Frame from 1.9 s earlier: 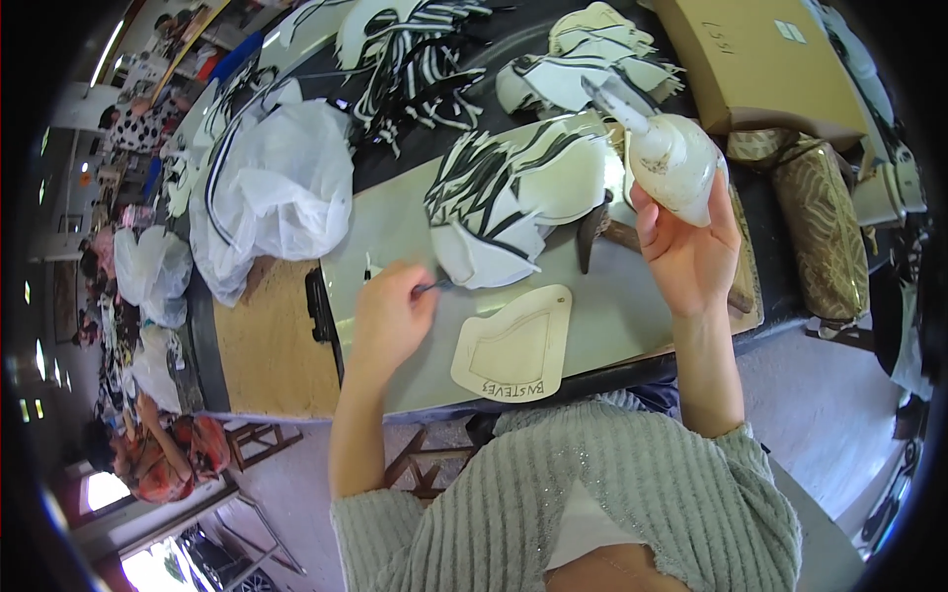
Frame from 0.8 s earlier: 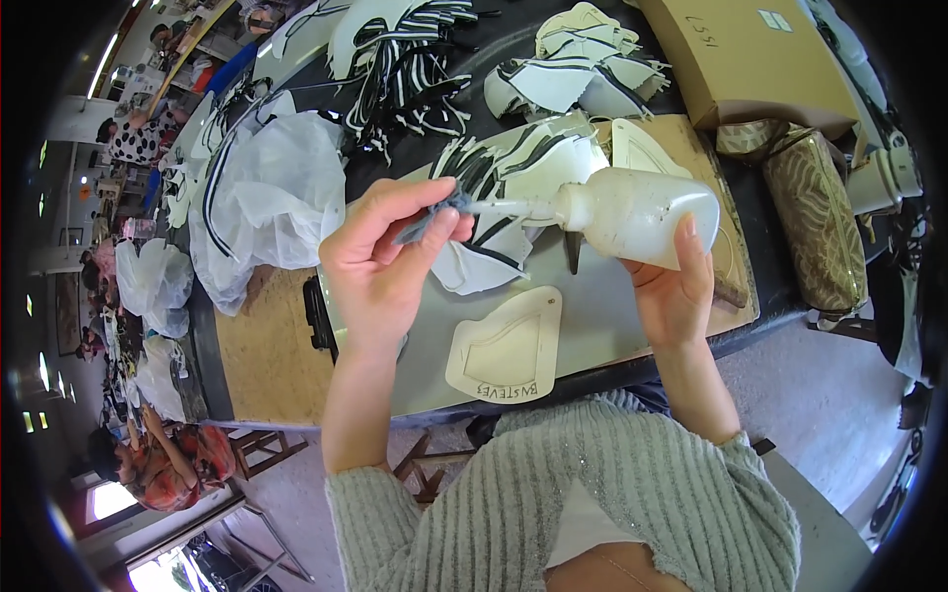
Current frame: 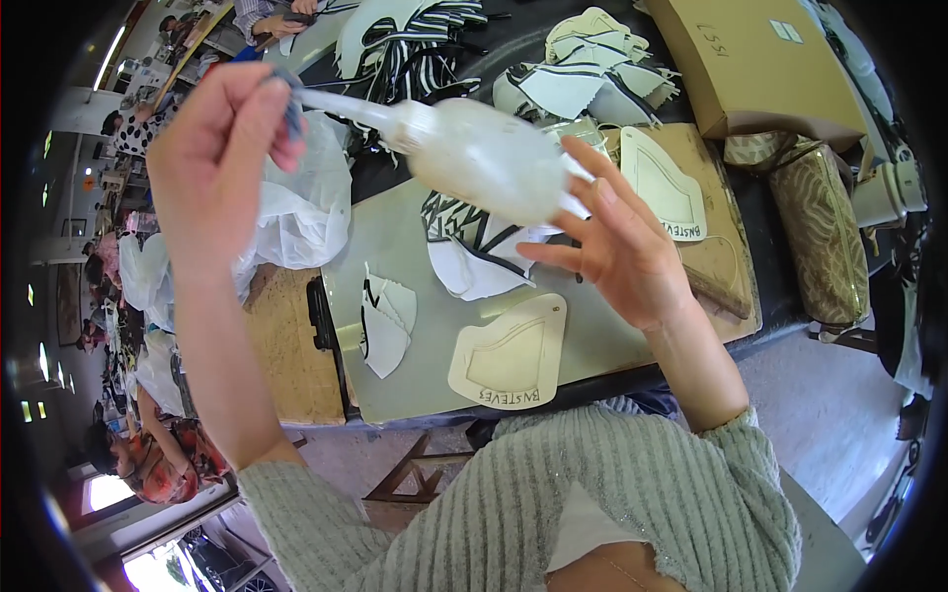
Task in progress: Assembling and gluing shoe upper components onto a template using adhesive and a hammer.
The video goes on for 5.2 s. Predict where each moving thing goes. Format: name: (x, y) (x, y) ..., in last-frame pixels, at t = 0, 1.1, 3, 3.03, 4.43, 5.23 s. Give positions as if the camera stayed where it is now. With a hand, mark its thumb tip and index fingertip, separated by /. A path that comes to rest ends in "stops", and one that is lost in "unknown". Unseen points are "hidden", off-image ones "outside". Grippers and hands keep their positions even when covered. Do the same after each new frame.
translucent plastic glue bottle: (477, 157) (397, 145) stops
small blue-gray nozzle cover: (289, 96) (355, 91) hidden hidden hidden hidden
cream template labeled BNSTEVE3: (510, 355) (510, 355) (545, 326) stops
white shoe upper piece with black trim: (477, 272) (477, 272) (510, 318) (513, 320) (539, 323) (539, 326)
left hand: (275, 99)/(287, 91) (367, 90)/(351, 80) (497, 334)/(492, 335) (497, 336)/(492, 336) (533, 339)/(518, 335) (514, 342)/(501, 326)
right hand: (607, 181)/(560, 150) (726, 236)/(700, 192) (575, 379)/(567, 367) (577, 377)/(568, 366) (588, 385)/(560, 360) (590, 382)/(559, 355)

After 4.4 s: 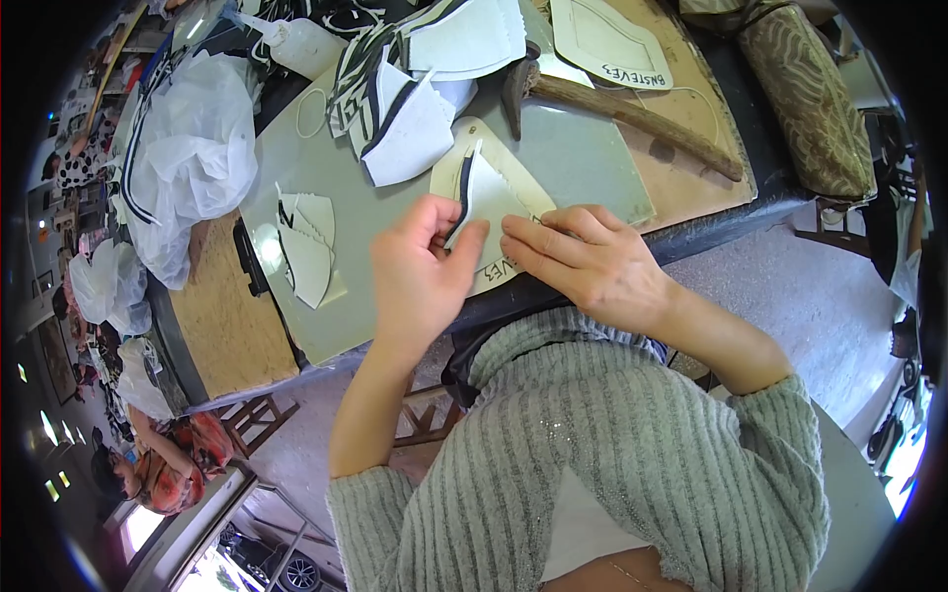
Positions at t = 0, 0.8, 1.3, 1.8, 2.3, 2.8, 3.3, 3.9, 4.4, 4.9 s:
cream template labeled BNSTEVE3: (496, 207) (494, 210) (485, 206) (506, 218) stops
wooden-handled hammer: (607, 107) (607, 107) (607, 107) (607, 107) (607, 107) (587, 99) (581, 161) (577, 163) (573, 181) (570, 186)
white shoe upper piece with black trim: (486, 204) (487, 208) (494, 208) (508, 224) (514, 221) (522, 222) (529, 222) (525, 225) (528, 233) (528, 236)
left hand: (480, 224)/(461, 222) (460, 233)/(440, 215) (500, 308)/(498, 256) (478, 220)/(468, 207) (482, 197)/(482, 187) (497, 227)/(494, 188) (499, 214)/(490, 190) (492, 226)/(483, 202) stops
right hand: (558, 273)/(518, 244) (561, 269)/(515, 238) (572, 254)/(534, 231) (560, 216)/(513, 187) (558, 216)/(514, 186) (620, 127)/(581, 74) (584, 183)/(604, 157) (579, 183)/(601, 159) (576, 201)/(604, 177) (571, 205)/(599, 182)

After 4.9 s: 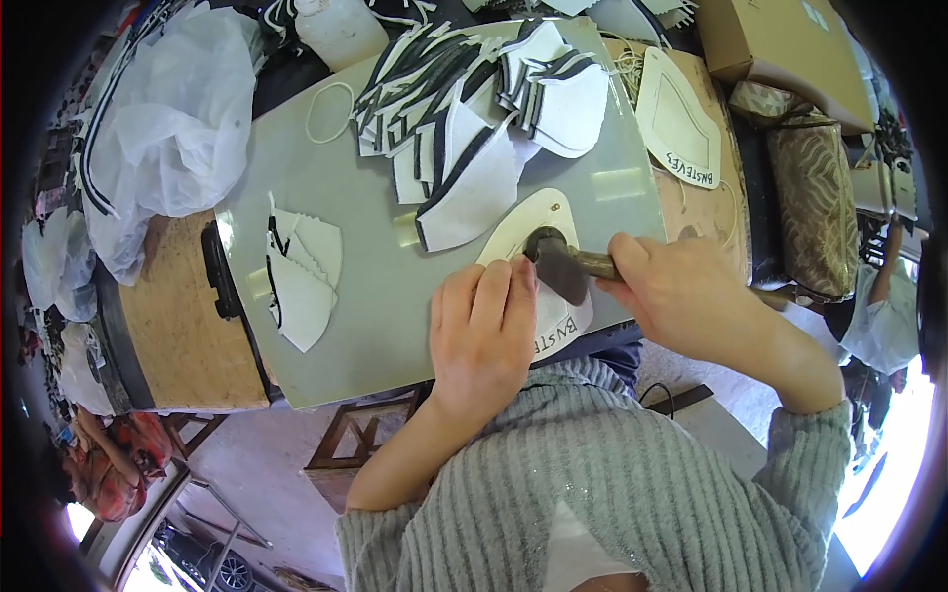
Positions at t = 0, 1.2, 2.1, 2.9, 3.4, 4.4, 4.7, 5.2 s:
wooden-handled hammer: (609, 266) (601, 261) (609, 270) (585, 289) (581, 287) (560, 297) (558, 295) (587, 277)
white shoe upper piece with black trim: (548, 302) (543, 297) (542, 296) (535, 308) (525, 312) (529, 301) stops
left hand: (523, 288)/(518, 263) (506, 315)/(507, 282) (500, 317)/(501, 292) (489, 327)/(493, 301) (488, 325)/(490, 313) (476, 333)/(456, 327) (494, 338)/(461, 313) (509, 320)/(471, 289)
right hand: (606, 286)/(636, 268) (599, 287)/(626, 268) (594, 293)/(627, 275) (585, 315)/(619, 293) (579, 310)/(609, 282) (568, 320)/(592, 286) (557, 320)/(583, 294) (573, 293)/(592, 307)

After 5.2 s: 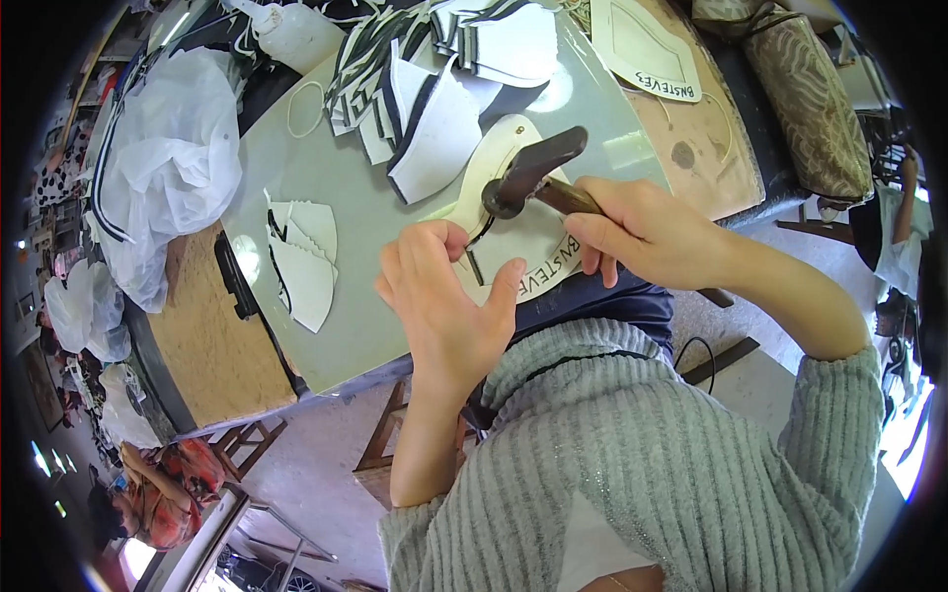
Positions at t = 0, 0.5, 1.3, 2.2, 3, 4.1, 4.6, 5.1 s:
wooden-handled hammer: (579, 206) (604, 204) (583, 202) (583, 185) (574, 183) (549, 209) (537, 207) (585, 201)
left hand: (513, 268)/(465, 239) (474, 249)/(463, 239) (479, 233)/(466, 227) (488, 236)/(474, 216) (500, 265)/(485, 239) (502, 269)/(465, 264) (497, 282)/(464, 272) (513, 287)/(498, 269)
right hand: (565, 221)/(595, 238) (592, 230)/(622, 223) (571, 218)/(552, 208) (570, 205)/(586, 218) (581, 203)/(609, 175) (550, 229)/(580, 205) (543, 237)/(573, 199) (571, 222)/(599, 189)

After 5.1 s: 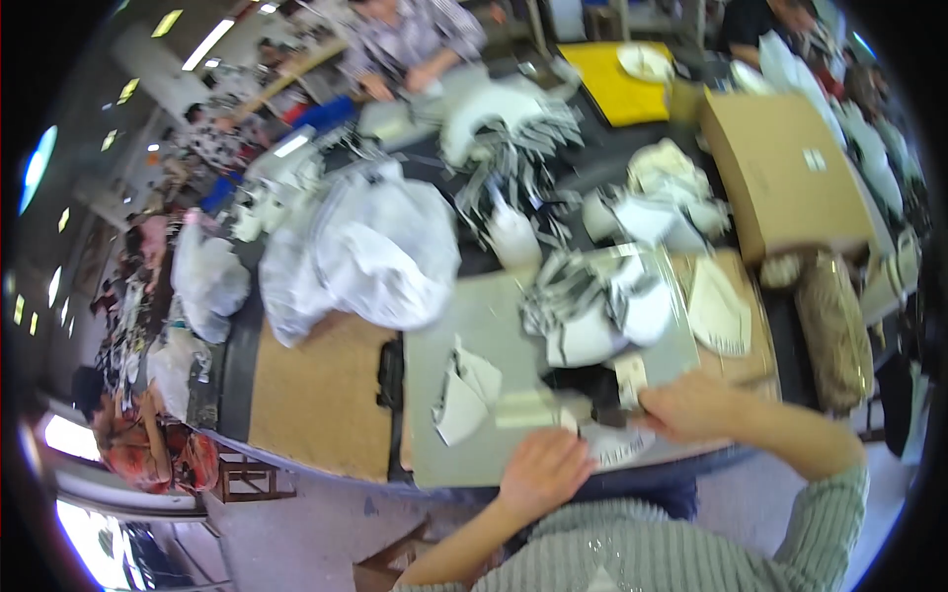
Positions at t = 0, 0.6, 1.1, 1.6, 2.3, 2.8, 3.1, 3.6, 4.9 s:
wooden-handled hammer: (652, 413) (677, 417) (697, 379) (689, 374) (678, 369) (677, 387) (674, 384) (677, 389) (683, 376)
white shoe upper piece with black trim: (607, 434) (607, 434) (607, 434) (607, 434) hidden hidden hidden hidden (616, 393)
white shoe upper piece with black trim and black back: (581, 383) (581, 383) (586, 370) (580, 346) (599, 371) (599, 371) (599, 371) (599, 371) hidden
left hand: (588, 461)/(584, 446) (592, 451)/(588, 433) (624, 438)/(625, 390) (599, 424)/(590, 368) (621, 428)/(643, 403) (645, 434)/(650, 428) (645, 430)/(651, 423) (639, 432)/(648, 421) (602, 388)/(595, 400)
right hand: (640, 425)/(662, 406) (673, 429)/(695, 412) (680, 376)/(675, 389) (682, 385)/(696, 380) (663, 383)/(666, 389) (662, 394)/(666, 400) (660, 392)/(662, 399) (663, 394)/(664, 396) (644, 400)/(662, 376)

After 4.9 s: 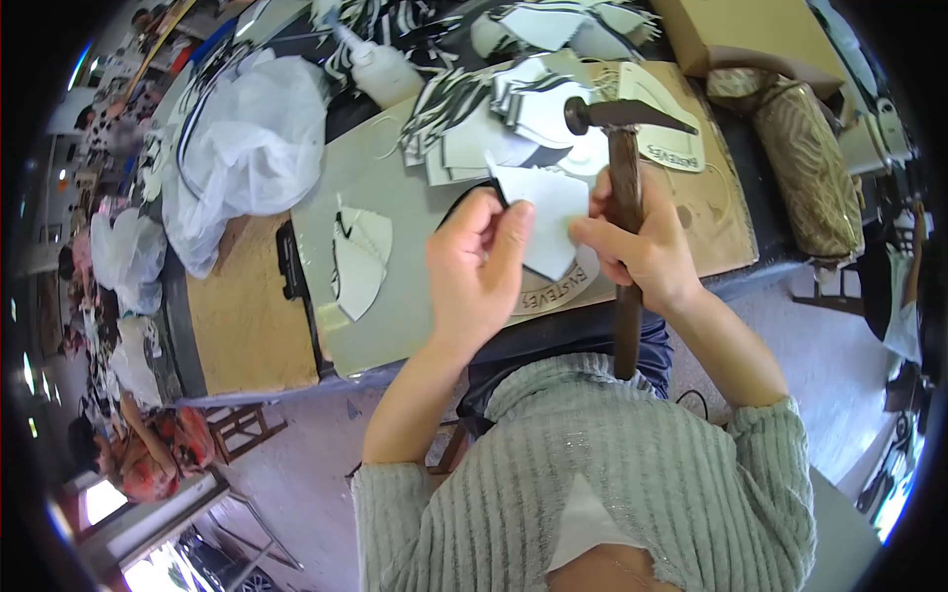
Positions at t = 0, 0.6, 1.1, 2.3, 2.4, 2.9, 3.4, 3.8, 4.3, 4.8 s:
wooden-handled hammer: (625, 192) (624, 203) (632, 175) (710, 151) (676, 189) (625, 229) (622, 229) (605, 235) stops
white shoe upper piece with black trim: (541, 219) (547, 237) (543, 215) (633, 165) stops
white shoe upper piece with black trim and black back: hidden (504, 204) (507, 170) (519, 237) (542, 243) (545, 247) (547, 247) (552, 242) (545, 256) (544, 256)
left hand: (518, 212)/(513, 229) (518, 236)/(512, 209) (523, 180)/(522, 198) (521, 245)/(511, 204) (548, 251)/(537, 208) (546, 256)/(537, 212) (548, 253)/(536, 213) (549, 257)/(536, 213) (511, 266)/(497, 231) (521, 274)/(503, 232)
right hand: (576, 223)/(598, 194) (596, 209)/(600, 204) (584, 197)/(599, 170) (674, 149)/(682, 146) (641, 201)/(647, 194) (601, 245)/(609, 242) (601, 246)/(605, 242) (589, 249)/(586, 239) (589, 254)/(578, 222) (589, 251)/(575, 233)

